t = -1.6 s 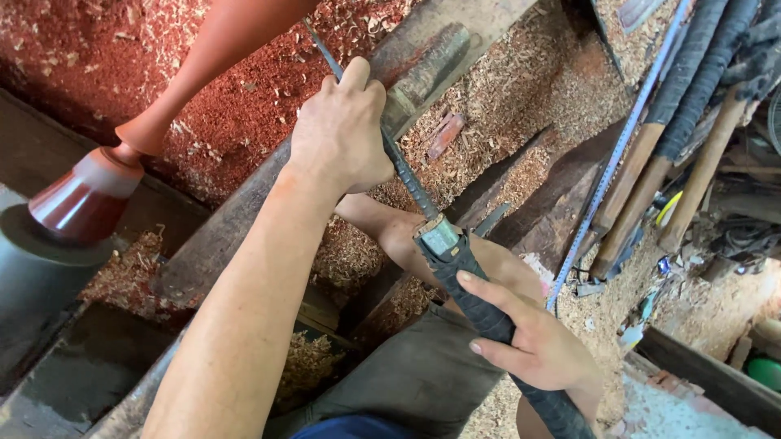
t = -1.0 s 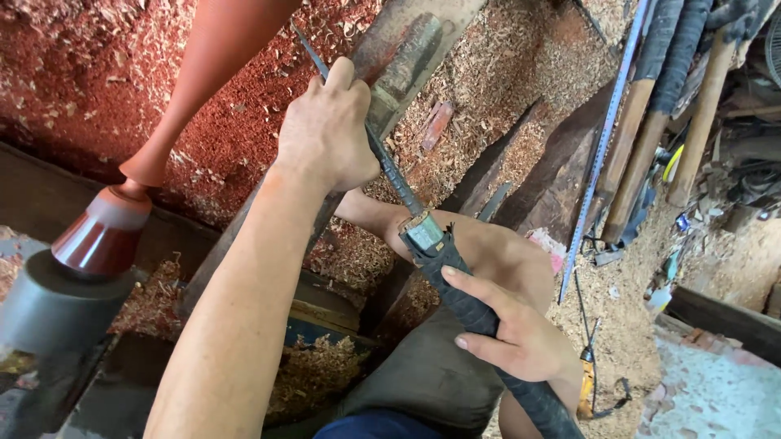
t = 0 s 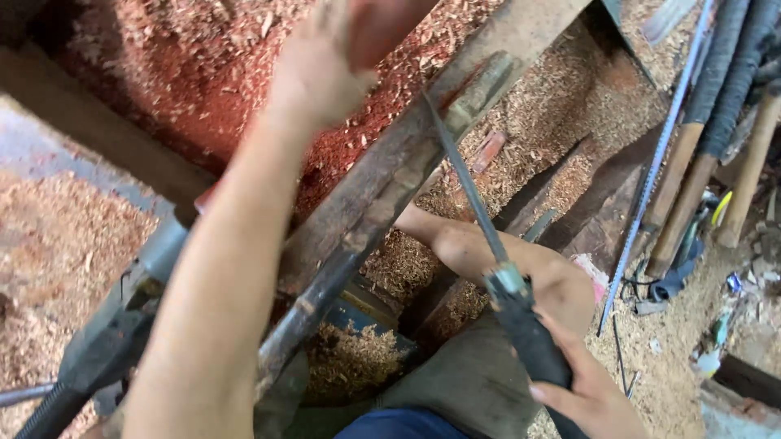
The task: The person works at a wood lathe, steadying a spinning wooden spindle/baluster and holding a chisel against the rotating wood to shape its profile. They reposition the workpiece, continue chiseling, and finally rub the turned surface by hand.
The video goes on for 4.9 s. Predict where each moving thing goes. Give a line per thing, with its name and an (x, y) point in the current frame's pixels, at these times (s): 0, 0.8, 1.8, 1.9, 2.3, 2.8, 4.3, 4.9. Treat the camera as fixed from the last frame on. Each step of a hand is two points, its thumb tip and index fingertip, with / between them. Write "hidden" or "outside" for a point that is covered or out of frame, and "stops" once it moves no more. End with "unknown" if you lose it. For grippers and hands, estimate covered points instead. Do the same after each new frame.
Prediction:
long turning chisel with black wrapped handle: (511, 290) (496, 302) (484, 270) (479, 269) (471, 259) (474, 253) (483, 246) (463, 255)
reddish turned wooden spindle: (376, 27) (342, 33) (369, 2) (327, 50) stops
left hand: (371, 84)/(350, 0) (287, 123)/(271, 114) (335, 89)/(317, 67) (361, 145)/(353, 92) (411, 184)/(389, 155) (442, 219)/(383, 155) (406, 178)/(390, 160) (407, 178)/(401, 154)
right hand: (533, 390)/(535, 318) (553, 400)/(528, 326) (539, 365)/(520, 276) (535, 365)/(513, 276) (519, 364)/(505, 282) (530, 351)/(510, 273) (544, 345)/(525, 263) (503, 365)/(495, 276)

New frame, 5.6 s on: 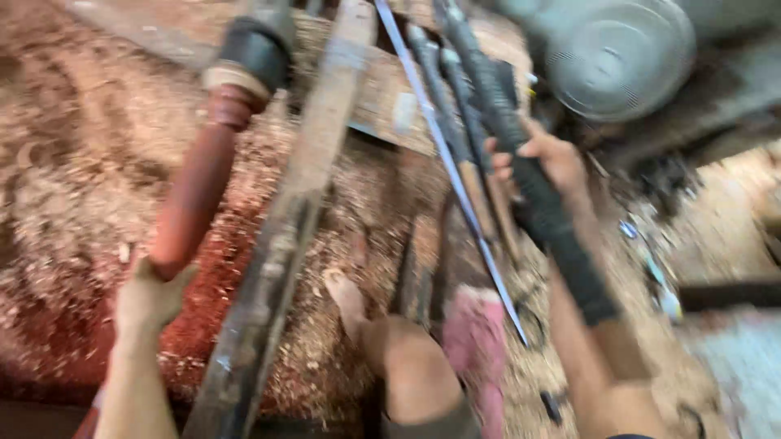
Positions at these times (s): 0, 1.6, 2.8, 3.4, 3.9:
reddish turned wooden spindle: (183, 226) (193, 249) (193, 249) (157, 255) (174, 249)
left hand: (196, 271)/(164, 268) (349, 368)/(327, 372) outside (207, 277)/(144, 251) (211, 228)/(168, 207)
right hand: (532, 153)/(507, 112) outside (341, 409)/(319, 406) (337, 376)/(337, 357) (356, 401)/(357, 393)

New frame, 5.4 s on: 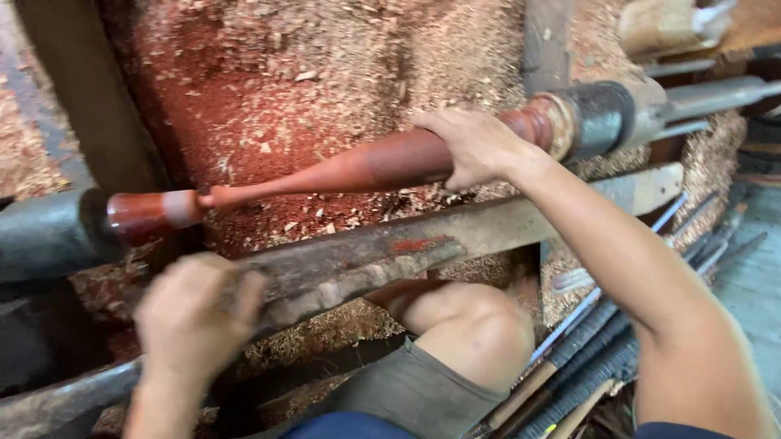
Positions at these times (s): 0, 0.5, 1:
reddish turned wooden spindle: (360, 168) (364, 169) (359, 185)
left hand: (267, 276)/(238, 276) (312, 299)/(277, 295) (361, 314)/(347, 278)
right hand: (447, 182)/(414, 114) (443, 162)/(439, 128) (442, 198)/(416, 136)

